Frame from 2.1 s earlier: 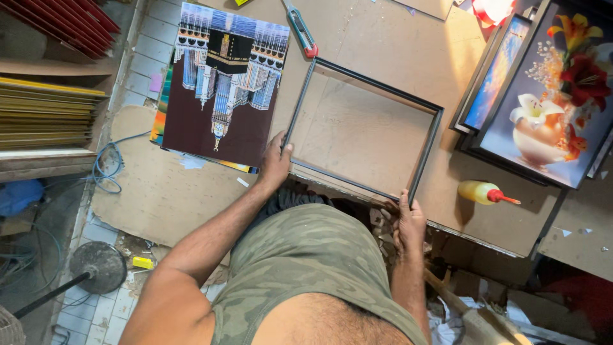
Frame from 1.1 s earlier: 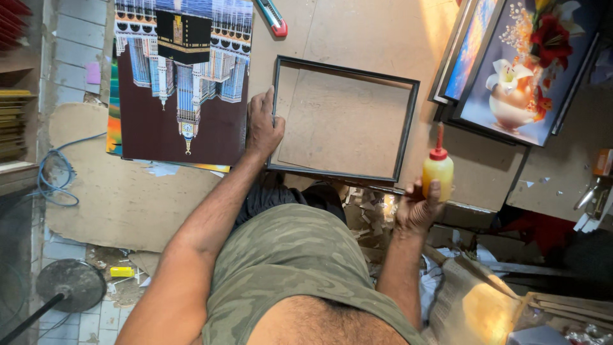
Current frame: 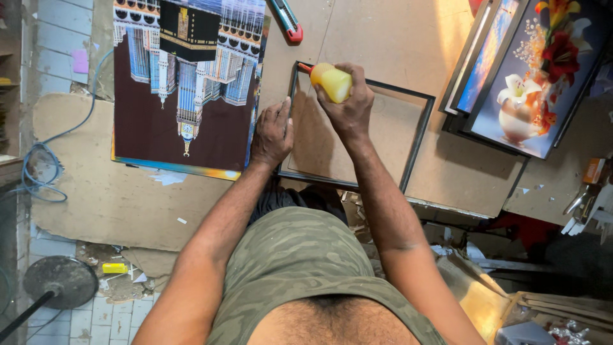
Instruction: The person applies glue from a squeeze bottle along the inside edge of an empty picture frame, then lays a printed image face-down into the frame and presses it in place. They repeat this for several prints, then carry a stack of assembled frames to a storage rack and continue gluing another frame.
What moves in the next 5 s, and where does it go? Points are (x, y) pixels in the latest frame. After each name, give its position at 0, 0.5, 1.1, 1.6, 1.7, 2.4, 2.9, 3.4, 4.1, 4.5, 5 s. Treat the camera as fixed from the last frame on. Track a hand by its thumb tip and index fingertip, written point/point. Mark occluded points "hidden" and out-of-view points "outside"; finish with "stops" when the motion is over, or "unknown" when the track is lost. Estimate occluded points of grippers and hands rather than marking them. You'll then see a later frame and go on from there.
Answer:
yellow glue bottle with red nozzle: (330, 80) (447, 109) (423, 188) (398, 161) (377, 133) (329, 107) (322, 179) (430, 207) (471, 187) (457, 177) (457, 180)
left hand: (289, 121)/(288, 96) (292, 122)/(291, 97) (291, 124)/(289, 100) (291, 121)/(291, 101) (289, 121)/(291, 100) (287, 121)/(291, 98) (289, 118)/(292, 97) (293, 118)/(297, 98) (253, 167)/(247, 156) (139, 150)/(107, 141) (133, 146)/(107, 129)
right hand: (317, 83)/(339, 66) (436, 104)/(462, 99) (416, 188)/(438, 182) (389, 164)/(409, 151) (368, 135)/(389, 122) (316, 114)/(334, 95) (316, 190)/(325, 167) (421, 211)/(439, 198) (471, 190)/(497, 185) (442, 183)/(486, 189) (255, 170)/(262, 153)

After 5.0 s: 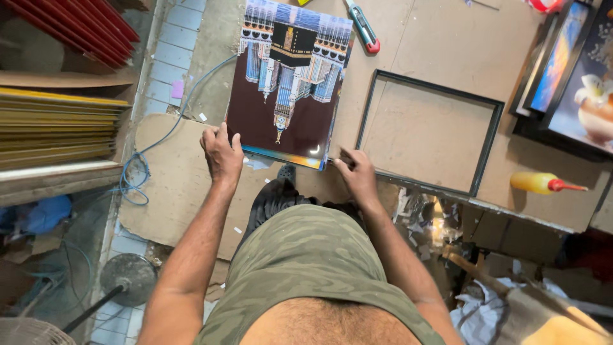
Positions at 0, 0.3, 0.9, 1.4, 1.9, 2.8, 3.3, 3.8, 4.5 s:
black rectangular picture frame: (429, 132) (429, 132) (429, 132) (429, 132) (429, 132) (426, 136) (424, 136) (580, 86) outside
Kaaba and clock tower print: (289, 79) (289, 80) (326, 66) (413, 134) (419, 134) (417, 136) (415, 136) (546, 84) (611, 70)
left hand: (240, 135)/(224, 120) (245, 142)/(226, 125) (300, 128)/(306, 128) (342, 139)/(339, 118) (363, 148)/(363, 132) (358, 160)/(352, 142) (359, 163)/(355, 151) (467, 138)/(459, 122) (563, 90)/(549, 70)
right hand: (336, 160)/(342, 147) (317, 161)/(326, 155) (360, 134)/(356, 114) (478, 179)/(487, 158) (484, 167)/(502, 146) (480, 186)/(495, 173) (472, 189)/(480, 181) outside outside

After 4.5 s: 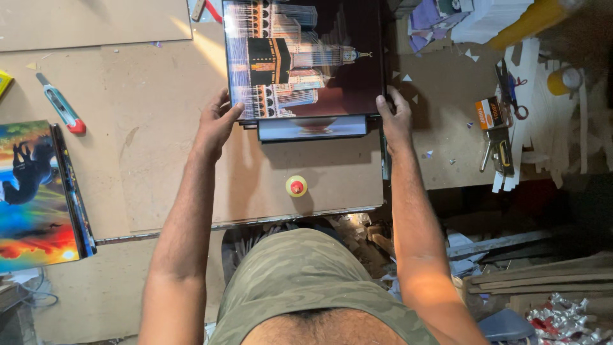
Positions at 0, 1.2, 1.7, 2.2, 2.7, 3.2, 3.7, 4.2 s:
left hand: (242, 104)/(233, 87) outside outside outside outside outside outside outside
right hand: (377, 95)/(376, 83) outside outside outside outside outside outside outside

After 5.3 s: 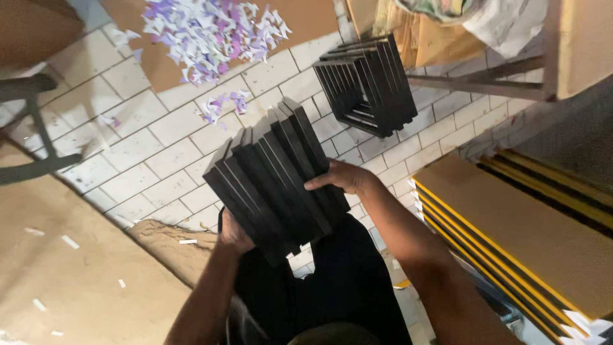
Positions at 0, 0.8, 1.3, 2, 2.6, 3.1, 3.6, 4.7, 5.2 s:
stack of black frames: (278, 182) (18, 319) outside outside hidden hidden hidden hidden hidden
left hand: (240, 182)/(272, 176) outside outside unknown
right hand: (294, 187)/(282, 160) outside outside unknown

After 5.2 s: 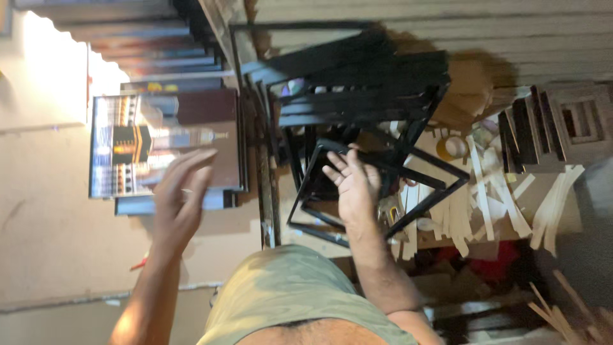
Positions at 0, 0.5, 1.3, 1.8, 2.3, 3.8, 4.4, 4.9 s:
yellow glue bottle with red nozzle: (167, 255) (167, 255) (167, 255) (168, 255) (92, 280) outside (100, 227) (91, 309)
black rectangular picture frame: (364, 195) (352, 244) outside (63, 252) (66, 255) (66, 256) (63, 261) (63, 264)
left hand: (207, 170)/(210, 153) (211, 271)/(206, 246) outside (49, 312)/(55, 301) outside outside outside outside
right hand: (353, 154)/(349, 153) (289, 271)/(289, 256) (145, 285)/(171, 261) (129, 264)/(152, 244) (40, 299)/(64, 274) outside (66, 232)/(65, 222) (60, 314)/(59, 298)

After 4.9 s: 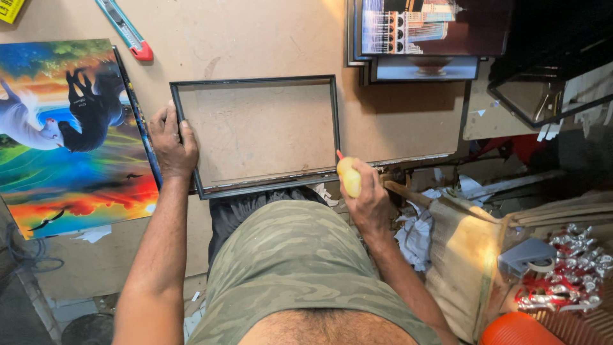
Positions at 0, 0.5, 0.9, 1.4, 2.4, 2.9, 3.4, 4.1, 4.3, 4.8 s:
yellow glue bottle with red nozzle: (350, 176) (324, 177) (208, 122) (174, 119) (332, 189) (389, 181) (388, 133) (362, 144) stops
colorful print of two horses: (65, 136) (65, 136) (65, 136) (65, 136) (65, 136) (65, 136) (65, 136) (81, 125) stops
left hand: (184, 123)/(171, 100) (183, 121)/(173, 99) (175, 116)/(167, 93) (170, 114)/(162, 89) (176, 116)/(170, 96) (168, 113)/(158, 88) (99, 194)/(77, 185) (49, 223)/(5, 217) (54, 223)/(11, 215) (35, 221)/(14, 219)
right hand: (341, 180)/(357, 161) (322, 177)/(342, 162) (202, 117)/(224, 94) (170, 111)/(187, 85) (327, 186)/(341, 167) (382, 183)/(397, 166) (377, 134)/(404, 111) (194, 209)/(195, 193) (157, 216)/(161, 194) (148, 213)/(162, 200)

